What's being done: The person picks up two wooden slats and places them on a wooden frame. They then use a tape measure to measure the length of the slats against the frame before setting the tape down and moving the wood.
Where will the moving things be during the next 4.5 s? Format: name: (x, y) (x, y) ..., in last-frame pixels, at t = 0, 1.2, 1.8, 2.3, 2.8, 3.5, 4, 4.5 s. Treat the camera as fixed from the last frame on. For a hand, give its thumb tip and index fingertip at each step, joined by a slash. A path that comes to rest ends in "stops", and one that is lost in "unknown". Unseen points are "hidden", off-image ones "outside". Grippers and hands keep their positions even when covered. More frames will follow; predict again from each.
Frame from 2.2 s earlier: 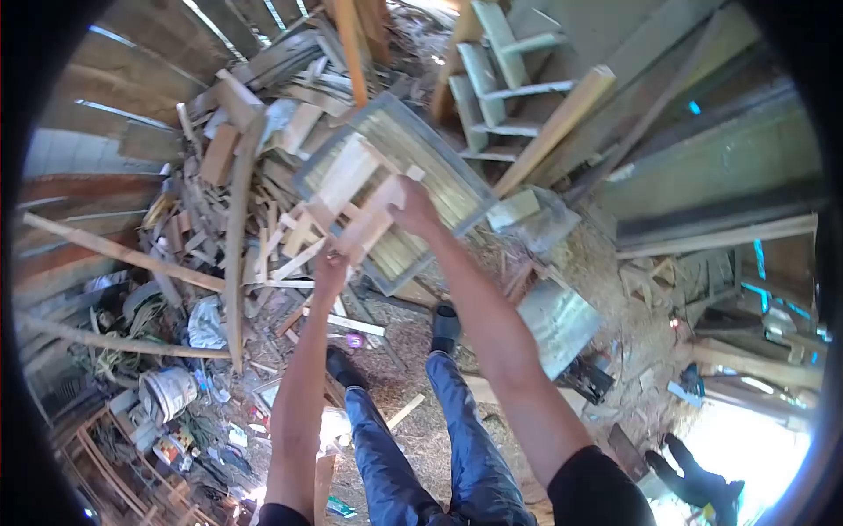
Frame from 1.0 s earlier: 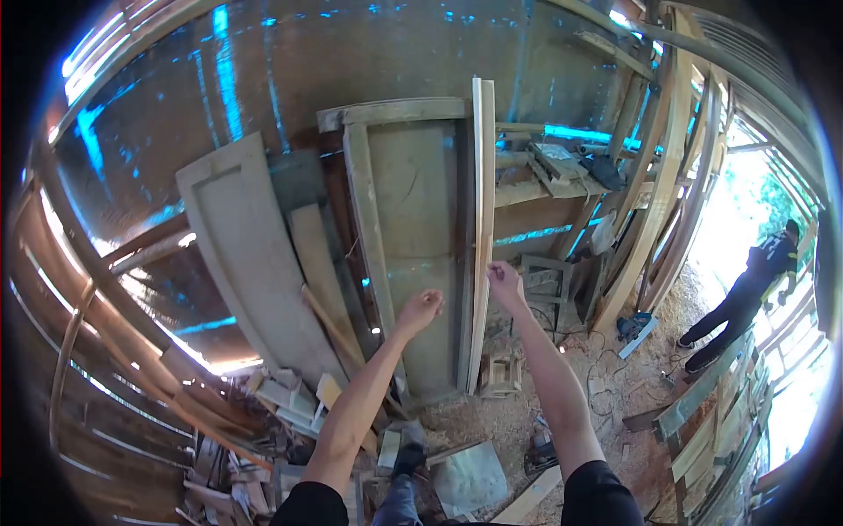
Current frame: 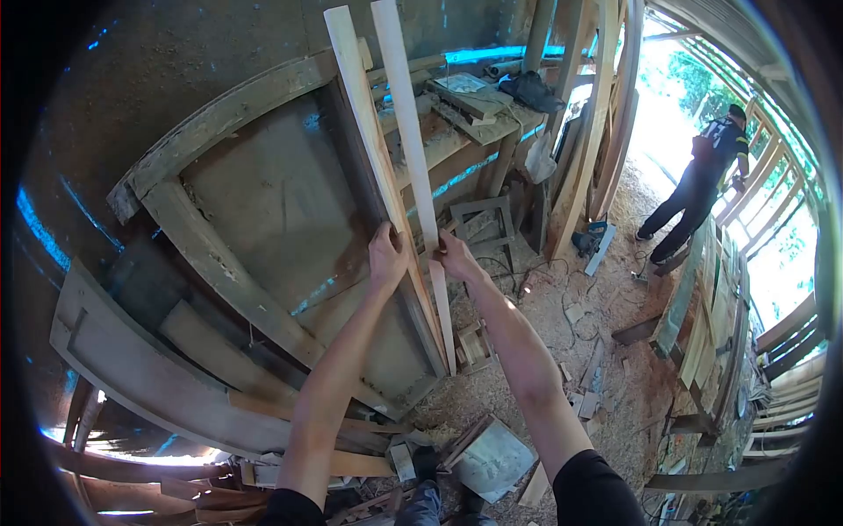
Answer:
pair of long wooden slats: (399, 230) (371, 218) (366, 241) (374, 250) (281, 277) outside outside outside
single long wooden slat: (427, 224) (411, 211) (421, 217) (406, 234) stops
left hand: (401, 232)/(393, 234) (407, 260)/(389, 247) (385, 250)/(381, 246) (392, 254)/(386, 249) (171, 277)/(206, 262) outside outside outside
right hand: (429, 255)/(432, 239) (415, 237)/(426, 228) (430, 231)/(429, 223) (425, 293)/(423, 279) (424, 420)/(428, 405) outside outside outside

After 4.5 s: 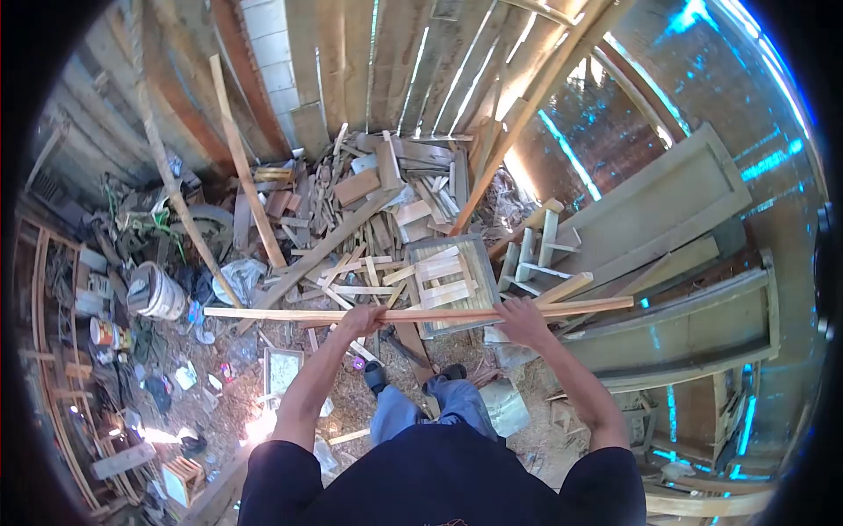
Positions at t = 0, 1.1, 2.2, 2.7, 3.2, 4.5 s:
small slatted wooden frame: (443, 276) (438, 287) (432, 232) (431, 187) stops
pair of long wooden slats: (419, 314) (405, 362) (405, 362) (405, 362) (405, 362) (386, 335)
left hand: (384, 324)/(389, 309) (432, 307)/(417, 305) (434, 248)/(416, 250) (437, 255)/(422, 244) (409, 340)/(396, 324) (358, 356)/(356, 349)
right hand: (500, 326)/(498, 305) (468, 294)/(476, 280) (469, 212)/(465, 212) (461, 223)/(460, 223) (431, 312)/(429, 303) (408, 326)/(403, 319)

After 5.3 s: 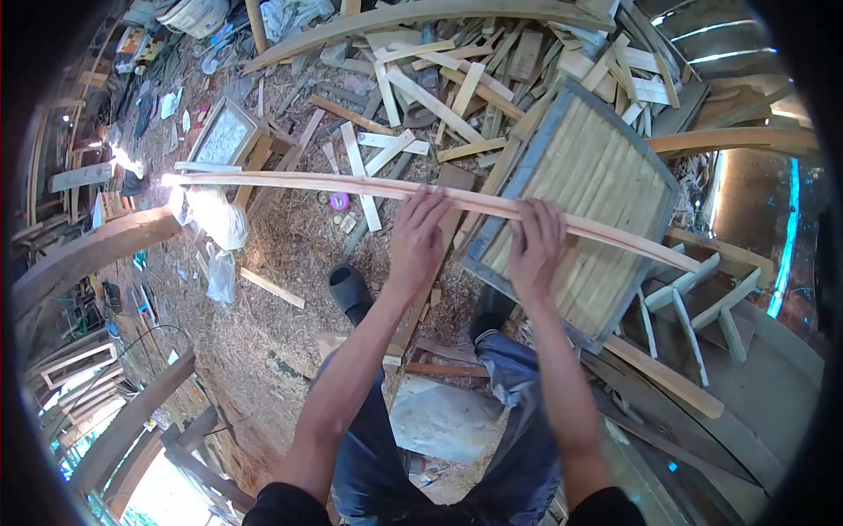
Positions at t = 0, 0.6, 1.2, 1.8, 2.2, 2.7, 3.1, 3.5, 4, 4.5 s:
pair of long wooden slats: (448, 197) (443, 181) (363, 175) (363, 175) (363, 175) (363, 175) (363, 175) (516, 168) (453, 161) (427, 151)
pink and teal tape measure: (340, 201) (340, 201) (340, 201) (348, 210) (365, 256) (552, 255) (654, 243) (622, 212) (576, 211) (464, 197)
left hand: (435, 222)/(448, 203) (411, 228)/(437, 208) (312, 217)/(315, 210) (344, 217)/(343, 203) (355, 288)/(366, 250) (555, 273)/(560, 236) (668, 278)/(664, 250) (632, 260)/(636, 228) (587, 254)/(585, 220) (474, 234)/(478, 194)
right hand: (520, 225)/(522, 202) (523, 212)/(521, 188) (351, 237)/(345, 229) (351, 213)/(353, 197) (374, 266)/(377, 255) (576, 254)/(572, 235) (711, 265)/(707, 260) (704, 264)/(703, 260) (697, 256)/(699, 249) (694, 259)/(696, 248)

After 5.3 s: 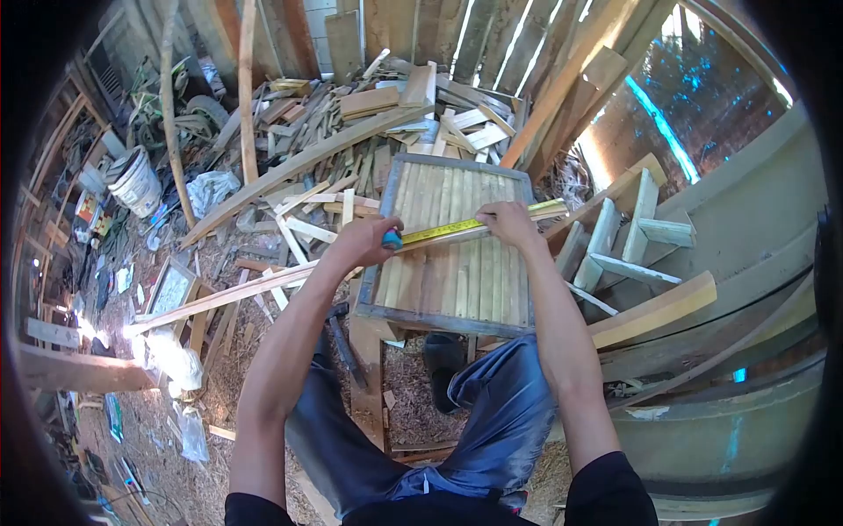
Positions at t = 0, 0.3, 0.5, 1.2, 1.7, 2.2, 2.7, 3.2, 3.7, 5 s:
pair of long wooden slats: (345, 264) (365, 254) (359, 256) (338, 261) (314, 273) (304, 267) (315, 280) (321, 278) (335, 275) (329, 276)
pink and teal tape measure: (391, 238) (402, 239) (406, 238) (388, 246) (339, 265) (361, 254) (360, 266) (359, 262) (382, 256) (385, 256)
left hand: (394, 252)/(396, 231) (403, 247)/(405, 233) (414, 246)/(410, 233) (394, 259)/(393, 246) (345, 276)/(344, 265) (356, 266)/(354, 255) (363, 281)/(362, 268) (367, 279)/(365, 262) (389, 270)/(387, 256) (389, 268)/(387, 254)
right hand: (480, 217)/(480, 218) (480, 218)/(480, 217) (481, 218)/(482, 218) (551, 210)/(548, 215) (514, 237)/(517, 240) (528, 226)/(527, 230) (532, 232)/(534, 232) (535, 230)/(538, 230) (537, 230)/(538, 231) (536, 252)/(534, 232)

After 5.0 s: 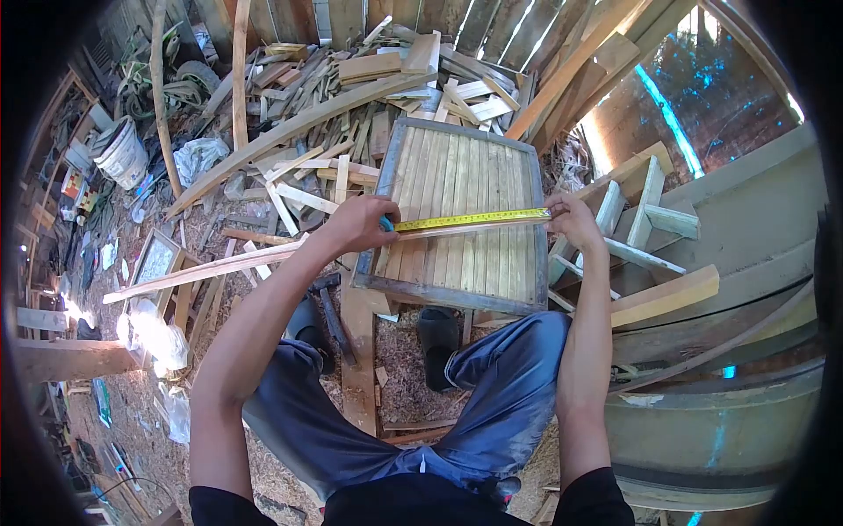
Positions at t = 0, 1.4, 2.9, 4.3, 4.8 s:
pink and teal tape measure: (387, 224) (388, 224) (386, 222) (351, 229) (360, 228)
left hand: (392, 237)/(390, 222) (392, 237)/(390, 222) (397, 238)/(393, 224) (360, 245)/(363, 218) (368, 242)/(371, 217)
right hand: (546, 228)/(544, 207) (547, 225)/(547, 204) (544, 206)/(544, 208) stops

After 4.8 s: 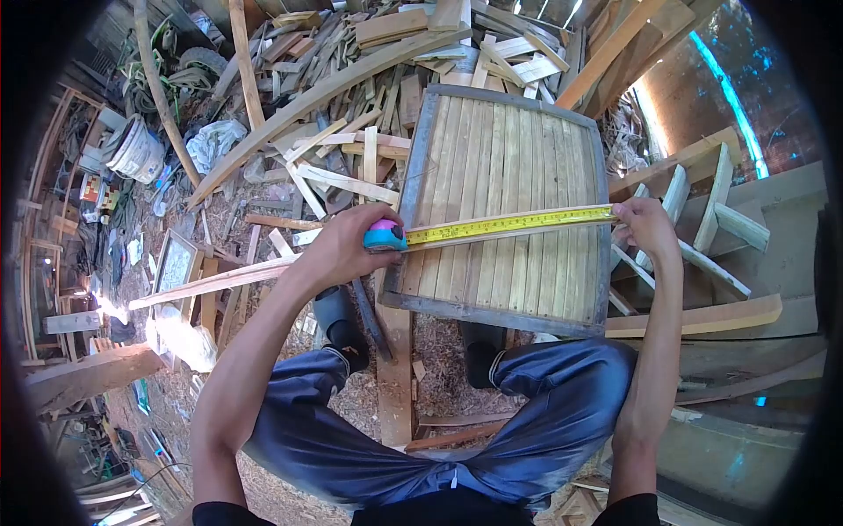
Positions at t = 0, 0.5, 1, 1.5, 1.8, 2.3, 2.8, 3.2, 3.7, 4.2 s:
pair of long wooden slats: (340, 255) (350, 256) (332, 263) (317, 264) (318, 262) (308, 265) (301, 267) (333, 218) (347, 204) (336, 202)
pink and teal tape measure: (385, 237) (397, 235) (378, 238) (357, 242) (364, 239) (392, 234) (297, 261) (349, 202) (309, 208) (279, 219)
left hand: (394, 259)/(396, 225) (412, 256)/(408, 226) (387, 259)/(385, 229) (365, 264)/(363, 236) (372, 259)/(370, 232) (394, 263)/(391, 228) (308, 277)/(308, 252) (364, 218)/(361, 188) (325, 223)/(319, 199) (294, 227)/(286, 203)
right hand: (615, 206)/(615, 215) (614, 206)/(611, 214) (614, 205)/(608, 207) (615, 204)/(609, 206) (615, 203)/(610, 206) (613, 205)/(608, 207) (616, 198)/(608, 203) (602, 152)/(580, 153) (588, 145)/(582, 144) (599, 139)/(588, 136)

